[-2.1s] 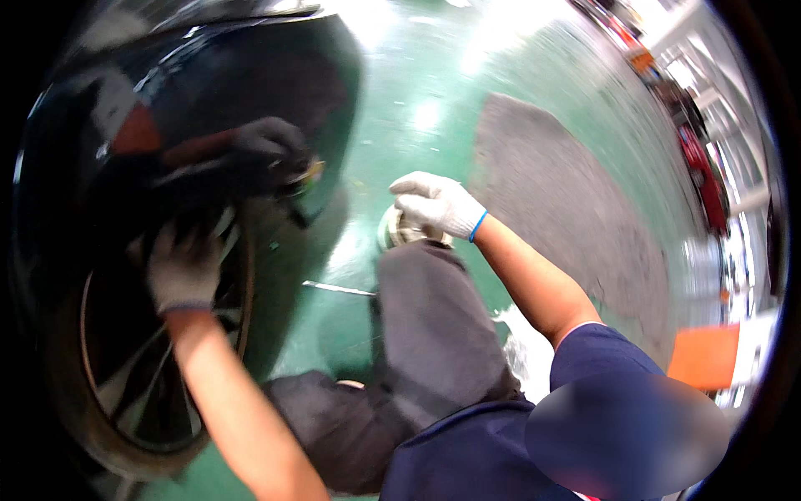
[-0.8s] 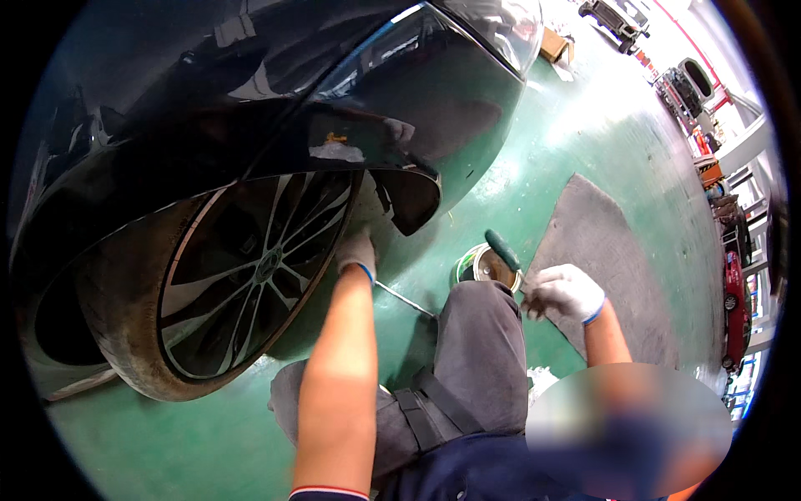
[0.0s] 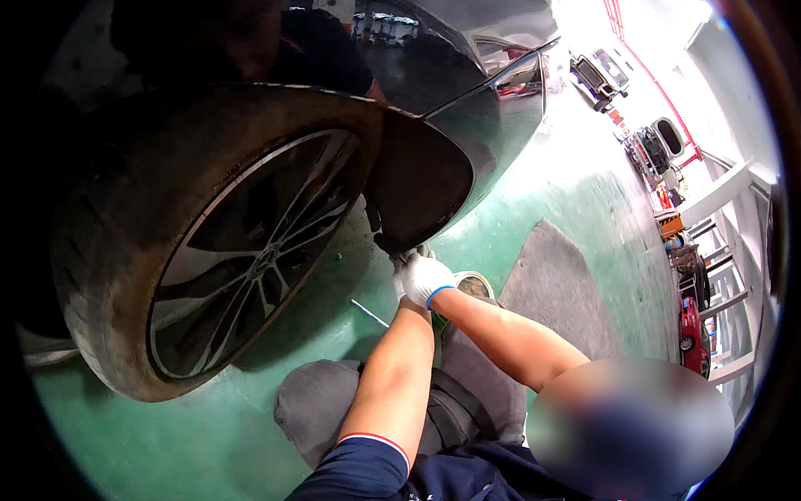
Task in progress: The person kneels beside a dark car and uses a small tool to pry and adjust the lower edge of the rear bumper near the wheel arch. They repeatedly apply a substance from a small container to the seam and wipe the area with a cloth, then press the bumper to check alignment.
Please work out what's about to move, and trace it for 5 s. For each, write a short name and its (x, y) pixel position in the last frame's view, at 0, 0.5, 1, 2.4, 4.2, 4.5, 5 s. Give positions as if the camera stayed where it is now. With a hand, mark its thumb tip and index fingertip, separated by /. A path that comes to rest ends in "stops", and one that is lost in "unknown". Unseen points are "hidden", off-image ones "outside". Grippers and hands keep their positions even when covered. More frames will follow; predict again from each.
green-handled socket wrench: (423, 254) (411, 258) (400, 261) (363, 273) (388, 266) (387, 272) hidden
left hand: (388, 261)/(395, 244) (387, 263)/(398, 246) (406, 260)/(412, 244) (388, 270)/(404, 246) (391, 265)/(407, 254) (370, 254)/(384, 262) (344, 275)/(337, 274)
right hand: (403, 273)/(405, 262) (378, 299)/(383, 280) (403, 271)/(409, 261) (401, 283)/(406, 259) (409, 282)/(419, 256) (400, 294)/(401, 290) (360, 276)/(365, 262)

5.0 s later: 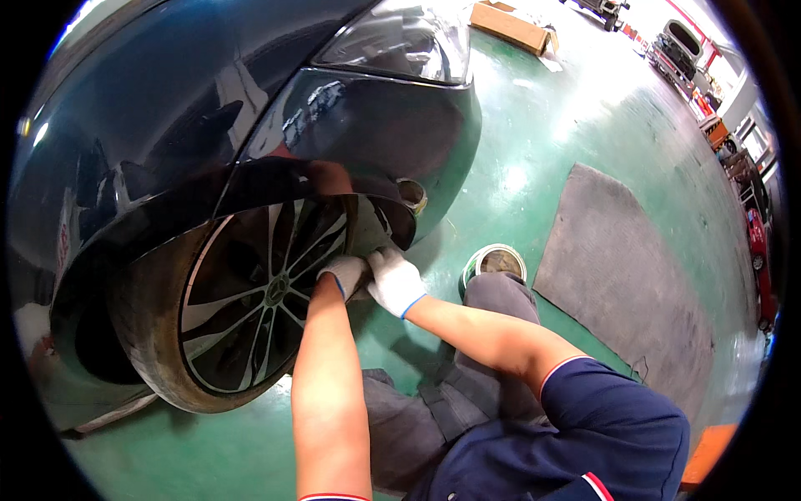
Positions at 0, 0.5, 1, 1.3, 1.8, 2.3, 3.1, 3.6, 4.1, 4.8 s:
green-handled socket wrench: hidden hidden hidden hidden hidden hidden hidden (523, 300) (508, 311) (515, 314)
left hand: (368, 277)/(364, 277) (387, 202)/(384, 203) (395, 192)/(385, 190) (383, 200)/(371, 197) (395, 199)/(384, 202) (393, 197)/(384, 199) (386, 242)/(382, 236) (385, 254)/(381, 252) (345, 244)/(341, 238) (430, 235)/(415, 221)
right hand: (374, 277)/(376, 263) (366, 282)/(363, 277) (347, 280)/(343, 276) (343, 294)/(338, 289) (356, 278)/(359, 277) (376, 266)/(372, 258) (488, 261)/(482, 256) (528, 335)/(526, 338) (500, 338)/(504, 338) (512, 344)/(515, 339)

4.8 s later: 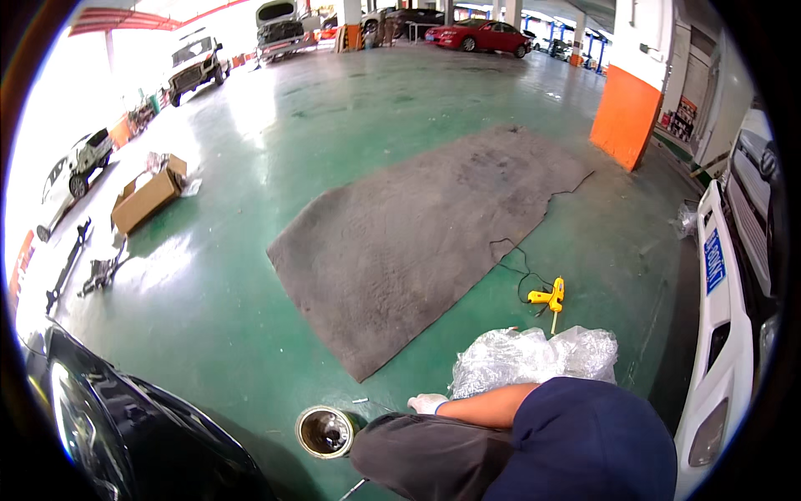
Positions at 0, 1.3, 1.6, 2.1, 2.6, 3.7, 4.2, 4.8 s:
left hand: (274, 463)/(258, 465) (257, 473)/(257, 470) (260, 468)/(259, 464) (250, 471)/(247, 467) outside unknown
right hand: (413, 416)/(410, 406) (463, 392)/(462, 376) (449, 405)/(447, 390) (402, 393)/(401, 386) (342, 373)/(341, 367) (326, 429)/(319, 432) (344, 433)/(345, 430) (345, 440)/(347, 434)

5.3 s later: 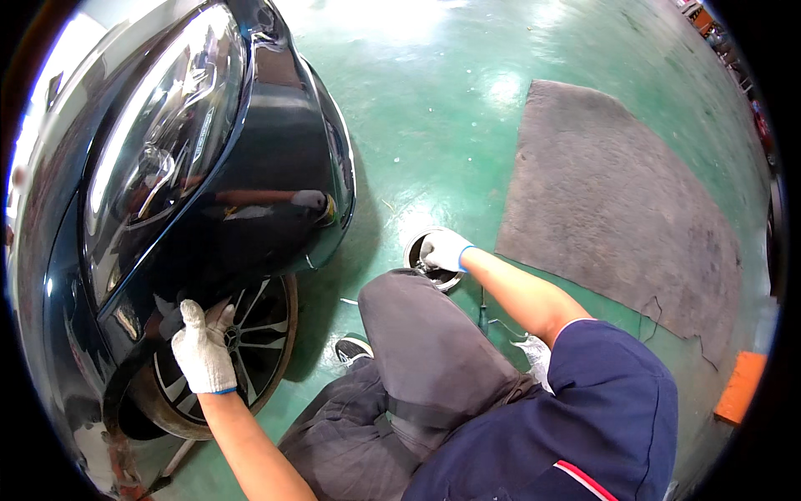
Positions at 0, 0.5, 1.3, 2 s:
open metal can of small parts: (433, 259) (433, 259) (449, 248) (477, 207)
left hand: (183, 301)/(201, 294) (185, 297)/(200, 291) (201, 276)/(223, 274) unknown
right hand: (429, 261)/(426, 257) (453, 244)/(447, 240) (458, 239)/(470, 232) (498, 207)/(494, 202)

